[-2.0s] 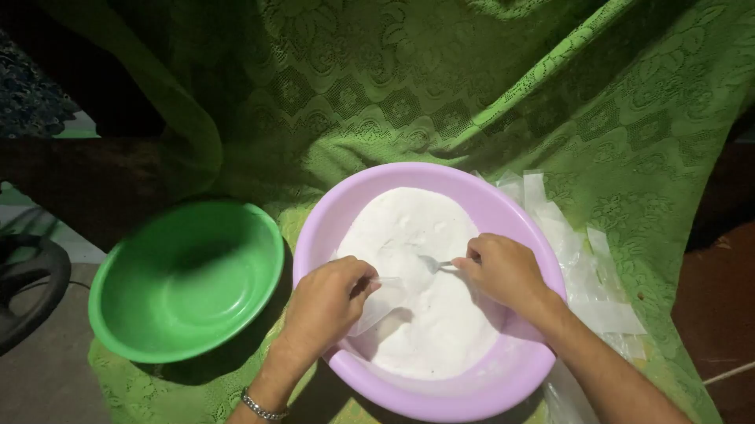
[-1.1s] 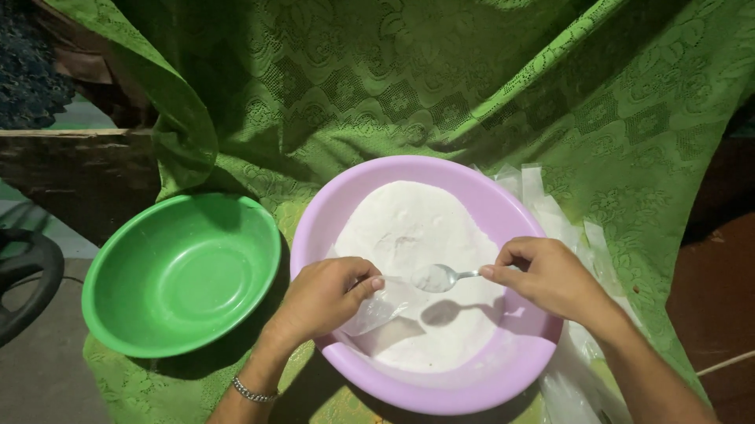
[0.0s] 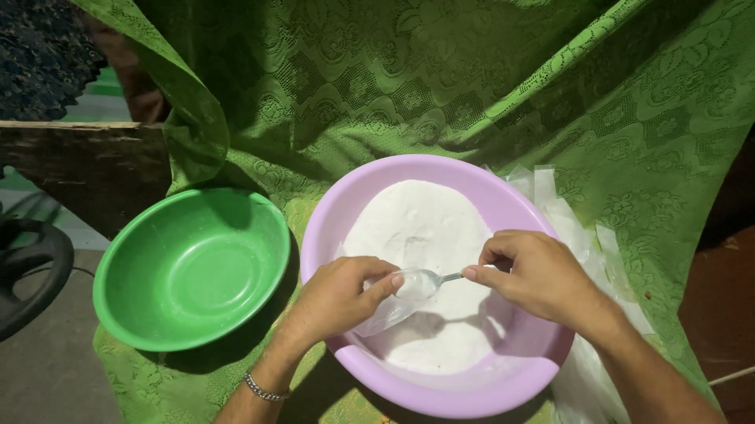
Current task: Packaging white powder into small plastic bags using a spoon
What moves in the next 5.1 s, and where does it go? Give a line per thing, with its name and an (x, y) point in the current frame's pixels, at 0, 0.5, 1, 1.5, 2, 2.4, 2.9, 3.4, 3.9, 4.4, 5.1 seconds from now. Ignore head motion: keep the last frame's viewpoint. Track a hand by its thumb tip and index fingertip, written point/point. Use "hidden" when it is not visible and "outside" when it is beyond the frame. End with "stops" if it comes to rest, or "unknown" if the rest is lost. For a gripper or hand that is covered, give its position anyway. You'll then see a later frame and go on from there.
metal spoon: (452, 277) (440, 253) (442, 241) (483, 295) (484, 299) stops
small clear plastic bag: (393, 302) (392, 280) (383, 265) (365, 238) (391, 257) (395, 254) (462, 212) (446, 246) (447, 247) (448, 284) (427, 257)
left hand: (399, 277)/(403, 278) (395, 251)/(411, 243) (383, 239)/(393, 224) (324, 218)/(351, 204) (355, 224)/(378, 210) (363, 224)/(395, 208) (427, 235)/(438, 261) (436, 235)/(429, 257) (444, 249)/(454, 229) (427, 288)/(437, 281) (432, 244)/(424, 247)
right hand: (471, 271)/(486, 275) (456, 246)/(483, 256) (465, 243)/(483, 251) (491, 293)/(507, 293) (427, 309)/(431, 250) (399, 251)/(398, 248) (473, 199)/(464, 201) (447, 256)/(436, 245) (444, 241)/(440, 253) (437, 266)/(448, 280) (421, 267)/(422, 277)

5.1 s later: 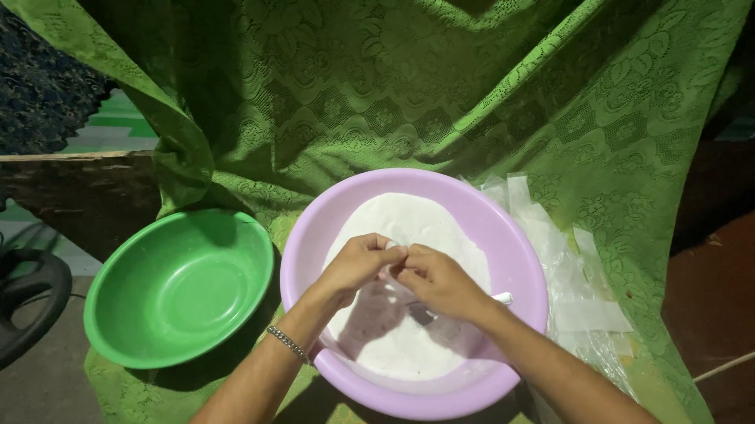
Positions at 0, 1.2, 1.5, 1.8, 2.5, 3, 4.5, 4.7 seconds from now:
small clear plastic bag: (395, 265) (406, 264) (252, 230) (208, 284) (205, 293) (203, 300) stops
small clear plastic bag: hidden hidden hidden hidden hidden (519, 248) (363, 276) (381, 279)
left hand: (407, 254)/(400, 257) (391, 254)/(395, 246) (233, 257)/(224, 226) (193, 284)/(201, 264) (234, 263)/(239, 245) (410, 283)/(449, 327) (339, 291)/(371, 257) (377, 279)/(383, 280)
right hand: (397, 276)/(399, 285) (419, 267)/(403, 263) (430, 252)/(425, 242) (536, 260)/(529, 245) (565, 306)/(558, 305) (509, 307)/(515, 277) (464, 307)/(470, 312) (465, 308)/(473, 316)

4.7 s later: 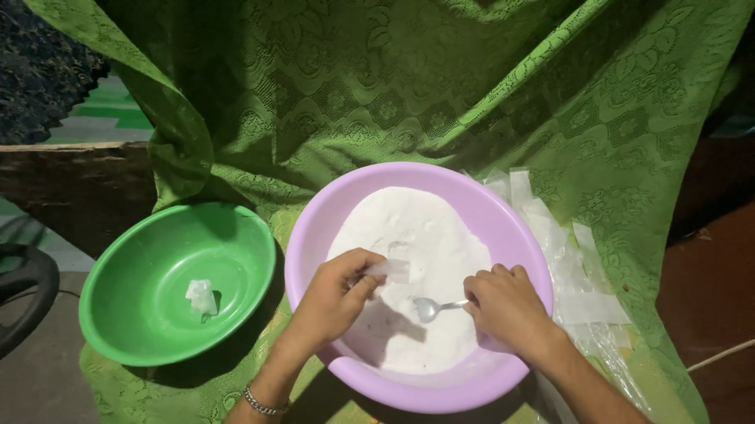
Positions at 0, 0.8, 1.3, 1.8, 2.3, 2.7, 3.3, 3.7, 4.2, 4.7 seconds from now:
metal spoon: (458, 305) (445, 282) (454, 283) (458, 283) (450, 279) (438, 263) (433, 244) (436, 248) (462, 245) (454, 266)
small clear plastic bag: (387, 273) (392, 284) (393, 285) (395, 289) (391, 294) (391, 281) (381, 271) (380, 270) (371, 262) (370, 255)
left hand: (383, 274)/(389, 274) (381, 271)/(379, 276) (381, 272)/(376, 281) (390, 281)/(388, 288) (394, 280)/(395, 298) (391, 268)/(394, 286) (383, 260)/(400, 249) (380, 258)/(398, 253) (366, 239)/(374, 231) (369, 240)/(369, 232)
right hand: (468, 302)/(476, 310) (448, 280)/(456, 283) (466, 283)/(472, 287) (478, 284)/(488, 286) (465, 277)/(477, 274) (449, 264)/(465, 258) (447, 242)/(468, 249) (447, 246)/(465, 256) (472, 248)/(482, 247) (468, 274)/(475, 267)

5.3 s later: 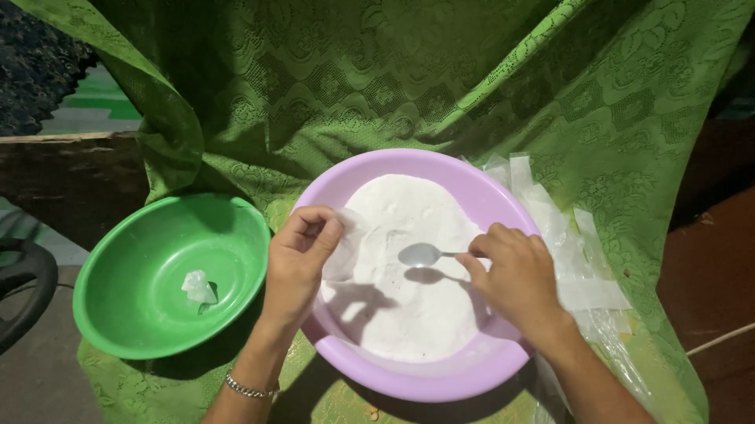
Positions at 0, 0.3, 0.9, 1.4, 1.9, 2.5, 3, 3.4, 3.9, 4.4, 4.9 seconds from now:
metal spoon: (451, 254) (433, 283) (461, 262) (441, 253) (435, 244) (443, 233) (455, 307) stops
small clear plastic bag: (343, 247) (360, 253) (375, 275) (378, 276) (380, 270) (364, 256) (381, 252) (381, 253) (383, 256) (389, 261) (382, 260)
left hand: (338, 220)/(337, 213) (358, 229)/(363, 226) (384, 264)/(386, 256) (380, 255)/(391, 249) (378, 255)/(394, 242) (364, 237)/(378, 221) (380, 234)/(390, 219) (381, 233)/(384, 221) (376, 234)/(377, 225) stops
right hand: (460, 257)/(469, 256) (437, 282)/(449, 282) (491, 266)/(495, 262) (472, 251)/(474, 246) (459, 240)/(472, 239) (474, 231)/(488, 231) (423, 277)/(424, 262) (401, 245)/(398, 243) (406, 236)/(397, 235) (403, 236)/(395, 235) (401, 243)/(396, 240)

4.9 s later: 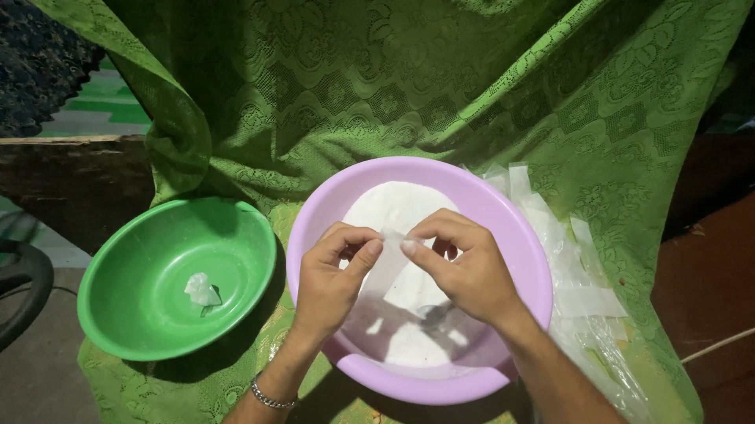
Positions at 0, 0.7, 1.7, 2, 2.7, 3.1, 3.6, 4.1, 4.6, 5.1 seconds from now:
small clear plastic bag: (387, 263) (407, 250) (416, 240) (411, 272) (392, 284) (405, 293) (404, 261) (413, 261) (419, 267) (416, 282)
left hand: (381, 240)/(381, 234) (408, 274)/(417, 248) (388, 256)/(385, 280) (405, 277)/(399, 298) (400, 277)/(410, 272) (395, 299)/(398, 296) (400, 267)/(399, 272) (401, 272)/(415, 254) (406, 274)/(417, 264) (399, 290)/(406, 283)
right hand: (405, 246)/(401, 243) (424, 229)/(420, 233) (472, 225)/(474, 222) (413, 272)/(407, 254) (410, 280)/(396, 283) (411, 283)/(421, 298) (408, 264)/(402, 276) (405, 275)/(403, 277) (420, 271)/(423, 279) (416, 285)/(419, 293)

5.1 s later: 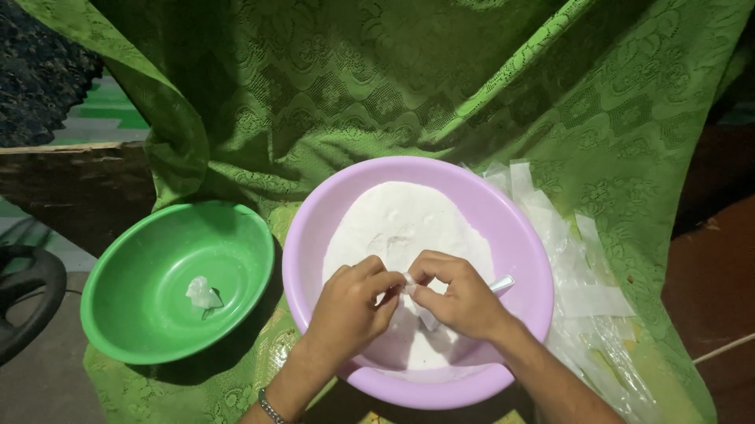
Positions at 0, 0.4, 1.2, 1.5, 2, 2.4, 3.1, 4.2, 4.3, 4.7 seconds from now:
small clear plastic bag: (409, 286) (410, 290) (403, 288) (403, 287) (175, 244) (194, 312) (199, 318) stops
small clear plastic bag: (593, 300) (593, 300) (593, 300) (593, 300) (593, 300) (593, 300) (593, 300) (587, 303) (523, 319) (422, 297)
left hand: (396, 293)/(402, 286) (402, 299)/(401, 294) (401, 284)/(397, 287) (384, 275)/(382, 279) (162, 232)/(158, 234) (199, 310)/(200, 291) (376, 305)/(376, 291) (413, 310)/(419, 290) (436, 323)/(438, 292) (409, 286)/(405, 290)
right hand: (413, 289)/(415, 296) (411, 291)/(414, 296) (408, 313)/(418, 323) (396, 308)/(404, 322) (396, 304)/(393, 284) (404, 293)/(402, 281) (623, 286)/(629, 289) (612, 313)/(609, 304) (543, 332)/(535, 308) (417, 274)/(420, 242)

